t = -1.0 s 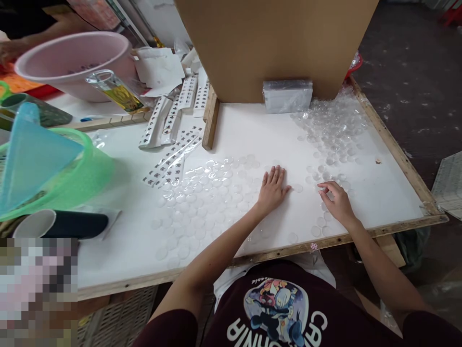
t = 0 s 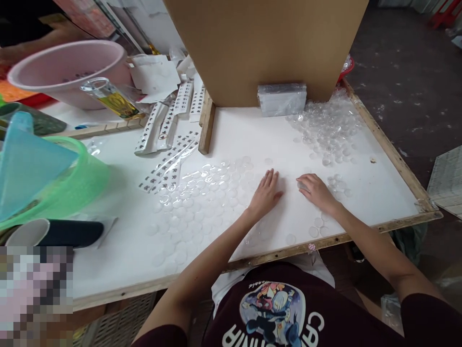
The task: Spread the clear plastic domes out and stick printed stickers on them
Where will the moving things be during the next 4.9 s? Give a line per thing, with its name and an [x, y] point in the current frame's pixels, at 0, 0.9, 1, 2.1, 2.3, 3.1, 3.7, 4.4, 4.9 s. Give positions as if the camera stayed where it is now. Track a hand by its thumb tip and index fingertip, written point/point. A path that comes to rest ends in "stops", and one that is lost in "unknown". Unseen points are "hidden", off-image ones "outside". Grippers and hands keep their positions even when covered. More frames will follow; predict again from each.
bunch of clear plastic domes: [305, 187] [308, 197] [306, 198] [305, 199] [298, 201] [304, 198] [295, 191] [305, 192] [310, 200]
left hand: [281, 191]/[279, 173] [290, 195]/[292, 195] [285, 193]/[287, 195] [287, 194]/[288, 194] [280, 189]/[286, 186] [291, 202]/[297, 199] [283, 196]/[281, 179] [278, 182]/[272, 165] [306, 209]/[311, 206]
right hand: [300, 189]/[293, 181] [313, 181]/[306, 177] [311, 182]/[305, 178] [302, 185]/[296, 182] [295, 210]/[290, 206] [302, 179]/[295, 175] [296, 188]/[288, 180] [292, 170]/[288, 165] [313, 200]/[305, 194]

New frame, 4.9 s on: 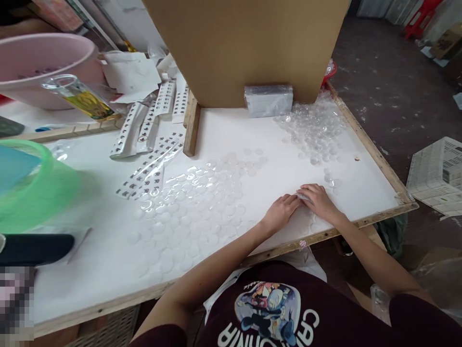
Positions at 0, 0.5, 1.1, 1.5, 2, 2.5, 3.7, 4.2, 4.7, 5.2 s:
bunch of clear plastic domes: [300, 199] [294, 196] [288, 195] [287, 196] [284, 198] [285, 204] [290, 204] [279, 208] [278, 209] [278, 212]
left hand: [296, 208]/[302, 205] [278, 199]/[281, 196] [273, 198]/[276, 194] [274, 196]/[278, 197] [259, 185]/[257, 181] [267, 196]/[271, 188] [277, 199]/[279, 200] [270, 209]/[271, 199] [265, 209]/[267, 205] [275, 215]/[275, 205]
right hand: [303, 199]/[295, 194] [290, 183]/[286, 180] [287, 187]/[282, 182] [289, 189]/[283, 184] [280, 185]/[272, 178] [281, 170]/[276, 166] [292, 190]/[287, 188] [285, 208]/[277, 203] [286, 209]/[280, 206] [284, 218]/[277, 211]

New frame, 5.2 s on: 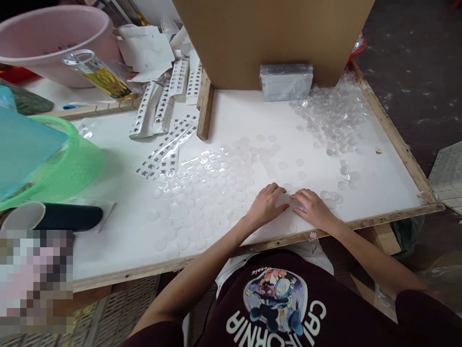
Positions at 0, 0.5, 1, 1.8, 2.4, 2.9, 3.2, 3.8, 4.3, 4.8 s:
bunch of clear plastic domes: [289, 201] [283, 201] [279, 202] [279, 206] [278, 209] [282, 207] [305, 206] [310, 205] [306, 200] [306, 201]
left hand: [286, 204]/[286, 194] [269, 204]/[271, 198] [260, 214]/[262, 202] [262, 220]/[265, 215] [241, 211]/[244, 204] [263, 225]/[260, 197] [301, 234]/[302, 200] [307, 210]/[307, 197] [297, 190]/[300, 190] [300, 203]/[305, 195]
right hand: [294, 207]/[288, 200] [289, 203]/[285, 197] [287, 197]/[282, 190] [291, 204]/[285, 206] [306, 208]/[295, 209] [301, 203]/[296, 185] [319, 193]/[317, 183] [316, 207]/[313, 202] [313, 204]/[309, 201] [311, 203]/[310, 206]

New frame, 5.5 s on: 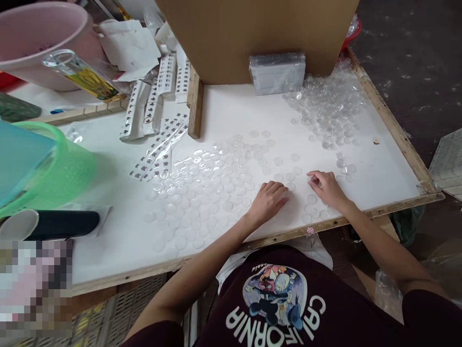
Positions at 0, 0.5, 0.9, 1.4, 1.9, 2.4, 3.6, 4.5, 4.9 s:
bunch of clear plastic domes: [300, 193] [297, 197] [295, 202] [298, 203] [293, 196] [285, 193] [277, 191] [264, 184] [260, 194]
left hand: [288, 197]/[289, 192] [287, 195]/[283, 200] [283, 193]/[281, 190] [292, 209]/[293, 207] [287, 190]/[281, 169] [249, 158]/[253, 155] [262, 193]/[257, 172] [258, 188]/[250, 171] [253, 186]/[241, 167]
right hand: [309, 182]/[306, 178] [309, 199]/[306, 197] [306, 211]/[303, 210] [306, 206]/[302, 207] [306, 197]/[301, 186] [304, 193]/[299, 186] [268, 175]/[271, 154] [228, 145]/[233, 128] [257, 151]/[258, 140]

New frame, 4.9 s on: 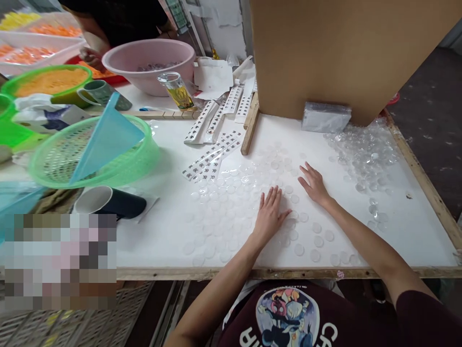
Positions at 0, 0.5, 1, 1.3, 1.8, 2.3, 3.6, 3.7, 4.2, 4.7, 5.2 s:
bunch of clear plastic domes: [292, 218] [288, 223] [305, 233] [317, 236] [299, 226] [320, 241] [338, 233] [338, 232] [333, 229] [332, 223] [331, 232]
left hand: [288, 209]/[281, 188] [260, 190]/[246, 176] [301, 224]/[298, 197] [332, 263]/[343, 238] [309, 240]/[314, 215] [326, 257]/[335, 247] [328, 240]/[334, 231] [331, 241]/[334, 236] [319, 228]/[325, 221] [312, 211]/[317, 206] [322, 233]/[324, 233]
right hand: [298, 177]/[298, 167] [330, 194]/[328, 183] [347, 225]/[345, 208] [362, 239]/[358, 226] [365, 236]/[358, 223] [347, 225]/[340, 216] [340, 236]/[337, 225] [339, 236]/[335, 227] [342, 235]/[338, 226] [349, 226]/[346, 218] [336, 238]/[334, 234]

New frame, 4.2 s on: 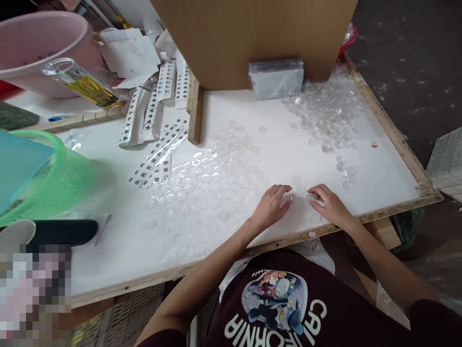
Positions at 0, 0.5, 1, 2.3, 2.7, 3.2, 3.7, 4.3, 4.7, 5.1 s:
bunch of clear plastic domes: [300, 199] [300, 193] [300, 201] [296, 193] [296, 195] [285, 189] [276, 187] stops
left hand: [288, 201]/[292, 193] [279, 186]/[283, 180] [292, 205]/[294, 204] [279, 180]/[285, 177] [300, 199]/[308, 188] [290, 200]/[299, 188] [325, 223]/[324, 224] [311, 199]/[314, 201] [287, 212]/[292, 211] [249, 225]/[254, 223]
right hand: [311, 201]/[307, 194] [317, 191]/[314, 184] [307, 206]/[304, 202] [308, 188]/[307, 183] [319, 201]/[319, 200] [335, 212]/[338, 213] [338, 196]/[337, 196] [327, 197]/[324, 194] [297, 213]/[299, 181] [268, 205]/[266, 175]

